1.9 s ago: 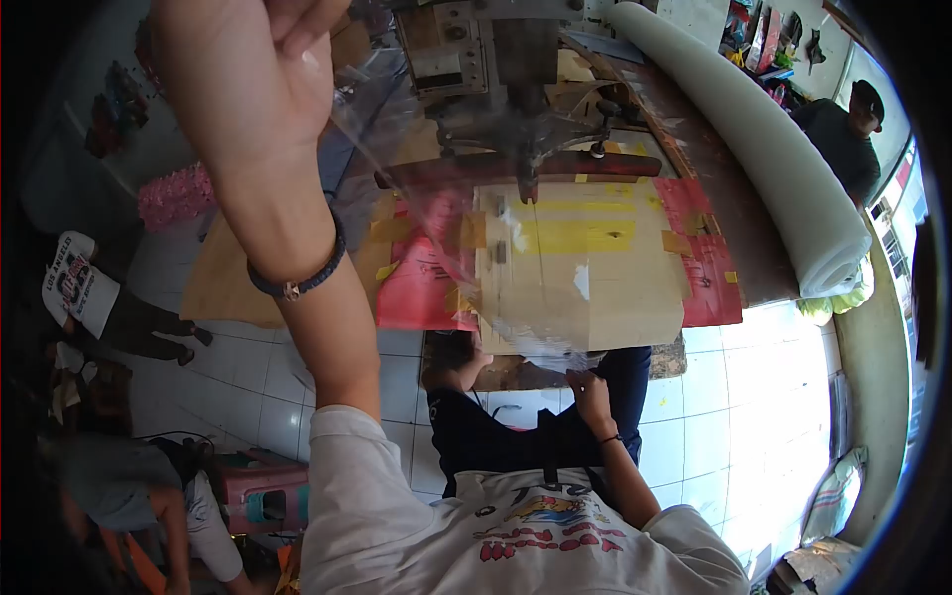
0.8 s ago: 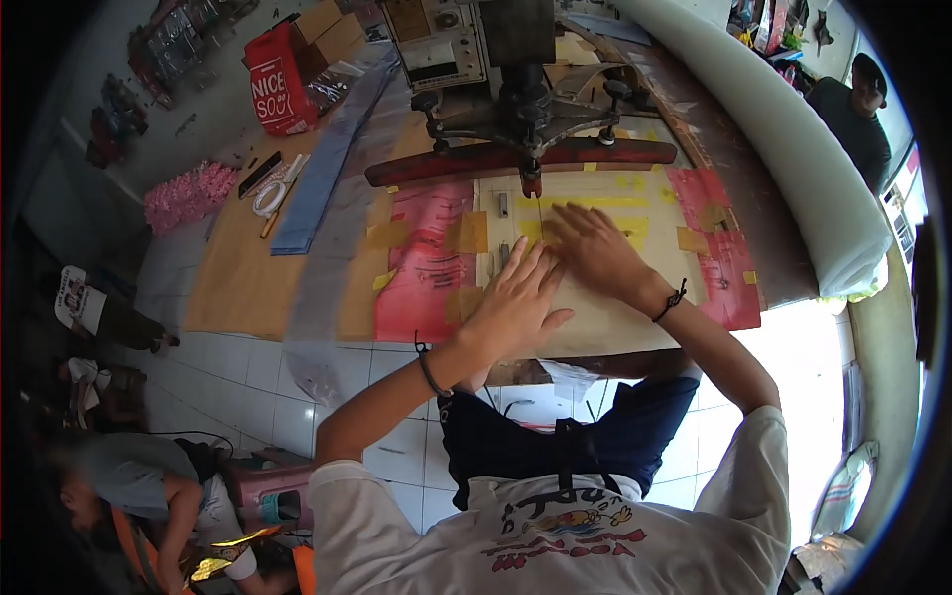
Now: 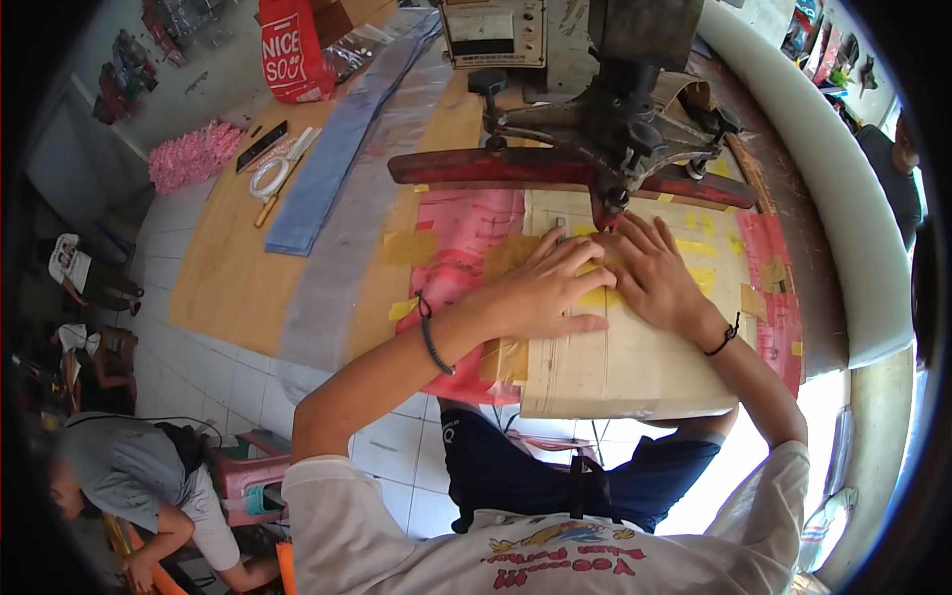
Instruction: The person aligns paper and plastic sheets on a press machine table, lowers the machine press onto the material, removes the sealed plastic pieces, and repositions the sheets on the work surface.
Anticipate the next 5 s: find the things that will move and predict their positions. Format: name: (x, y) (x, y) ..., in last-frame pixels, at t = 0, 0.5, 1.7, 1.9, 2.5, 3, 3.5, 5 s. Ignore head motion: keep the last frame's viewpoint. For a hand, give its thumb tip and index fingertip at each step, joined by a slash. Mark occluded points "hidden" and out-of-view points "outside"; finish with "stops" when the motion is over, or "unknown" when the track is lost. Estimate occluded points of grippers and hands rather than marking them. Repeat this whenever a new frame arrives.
beige paper sheet with pink ends: (602, 305) (602, 305) (605, 305) (603, 300) (624, 309) (616, 305) stops
left hand: (601, 332)/(608, 284) (461, 309)/(465, 261) (384, 316)/(393, 298) (385, 318)/(394, 293) (384, 312)/(396, 289) (386, 315)/(400, 292) (371, 324)/(388, 289) (510, 321)/(488, 262)

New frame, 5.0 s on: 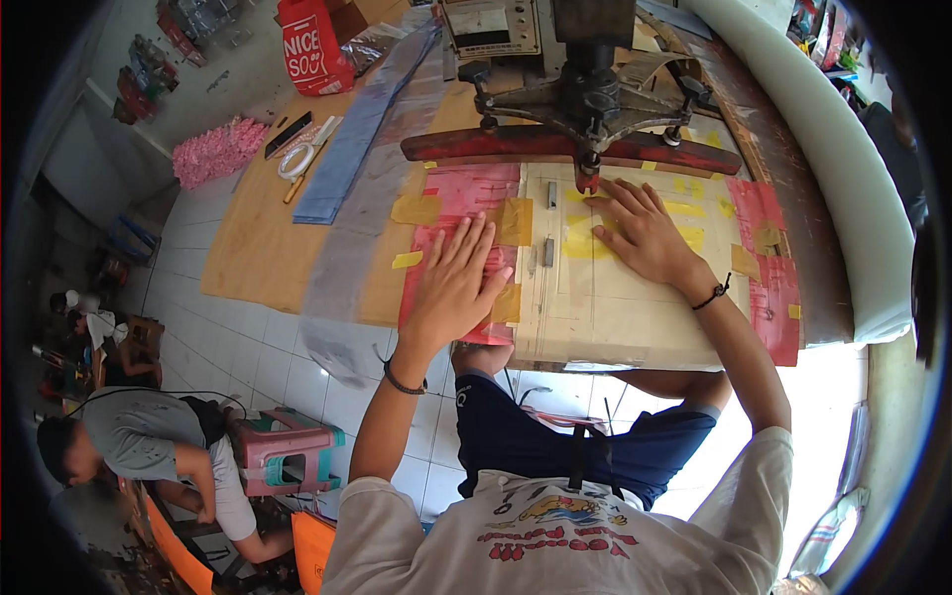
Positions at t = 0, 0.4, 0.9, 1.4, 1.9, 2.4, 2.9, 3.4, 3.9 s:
left hand: (505, 273)/(486, 222) (505, 262)/(492, 212) (574, 266)/(579, 211) (573, 266)/(575, 203) (569, 261)/(574, 200) (567, 265)/(570, 201) (576, 267)/(577, 200) stops
right hand: (602, 231)/(594, 201) (601, 234)/(593, 201) (586, 230)/(593, 195) (595, 227)/(599, 202) (625, 249)/(627, 214) (672, 270)/(673, 232) stops

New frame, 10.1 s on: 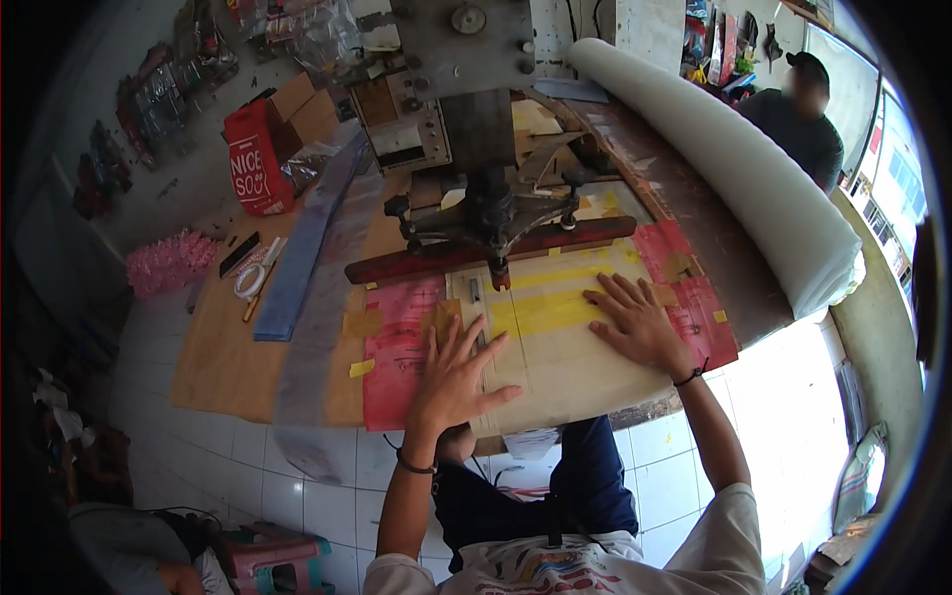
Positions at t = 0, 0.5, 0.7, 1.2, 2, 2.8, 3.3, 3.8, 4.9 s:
white tape roll: (250, 280) (250, 280) (250, 280) (250, 280) (250, 278) (219, 265) (267, 307) (262, 308) (247, 264)
wooden-handled screwdriver: (250, 306) (250, 306) (250, 306) (250, 306) hidden (238, 285) (277, 303) (272, 315) (278, 315)
left hand: (519, 394)/(502, 336) (520, 393)/(502, 337) (519, 394)/(503, 336) (521, 394)/(502, 336) (237, 293)/(243, 272) (220, 272)/(218, 270) (277, 312)/(270, 296) (283, 319)/(267, 307) (257, 249)/(258, 227)
right hand: (595, 326)/(591, 292) (596, 326)/(592, 294) (595, 325)/(593, 293) (596, 323)/(593, 291) (504, 368)/(493, 337) unknown

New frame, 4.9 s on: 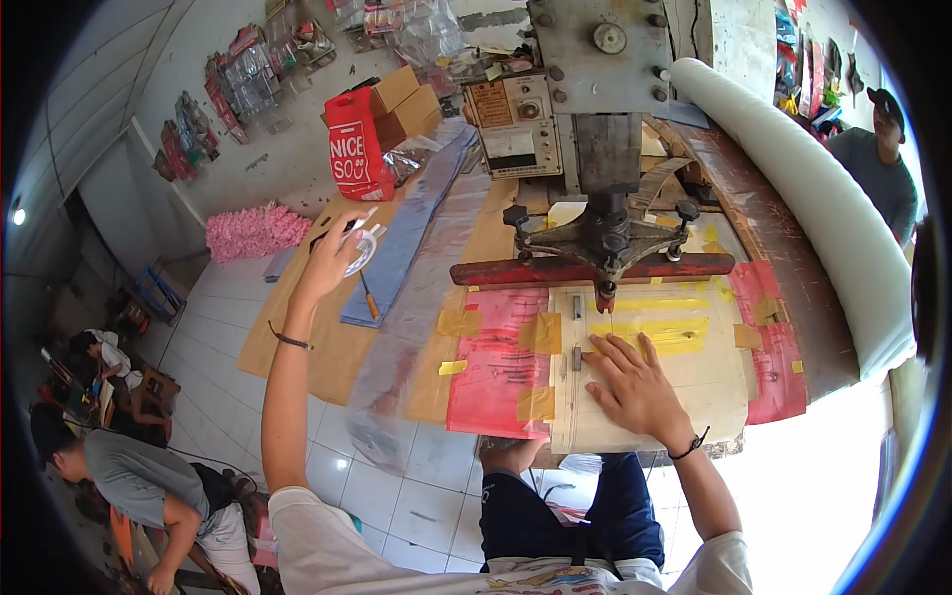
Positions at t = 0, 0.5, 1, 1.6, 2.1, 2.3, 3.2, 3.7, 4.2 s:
white tape roll: (355, 250) (386, 269) (378, 275) (346, 253) (425, 132) (425, 132) hidden hidden hidden
left hand: (360, 235)/(363, 213) (369, 242)/(389, 235) (372, 244)/(387, 238) (355, 239)/(353, 240) (381, 122)/(369, 119) (396, 153)/(388, 139) (582, 366)/(587, 343) (591, 379)/(596, 339) (591, 387)/(598, 341)

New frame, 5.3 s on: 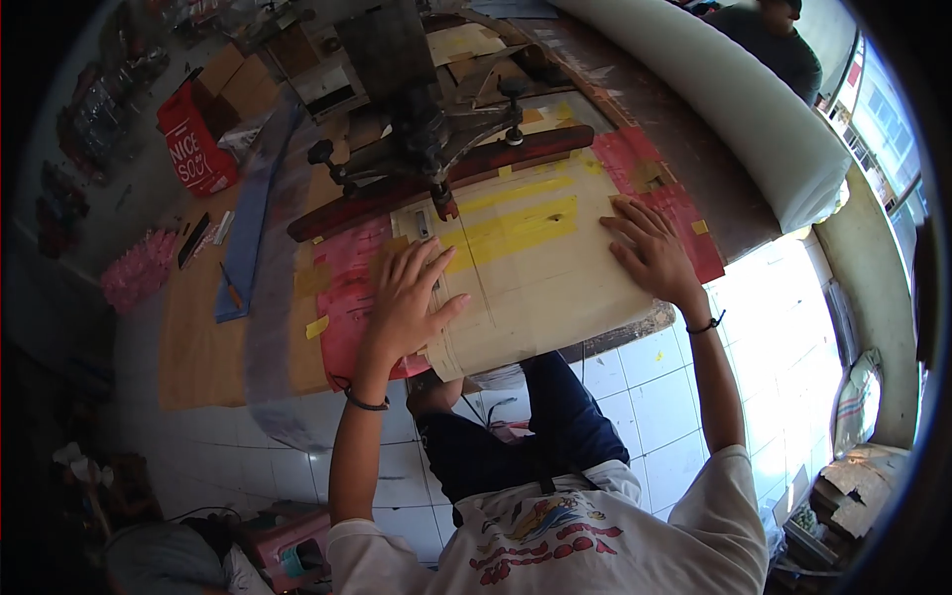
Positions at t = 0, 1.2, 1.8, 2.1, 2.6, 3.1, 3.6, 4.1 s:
right hand: (616, 247)/(608, 222) (708, 215)/(703, 201) (697, 242)/(704, 212) (702, 245)/(702, 234) (688, 243)/(690, 233) (699, 225)/(700, 220) (700, 217)/(702, 214) (586, 113)/(557, 106)

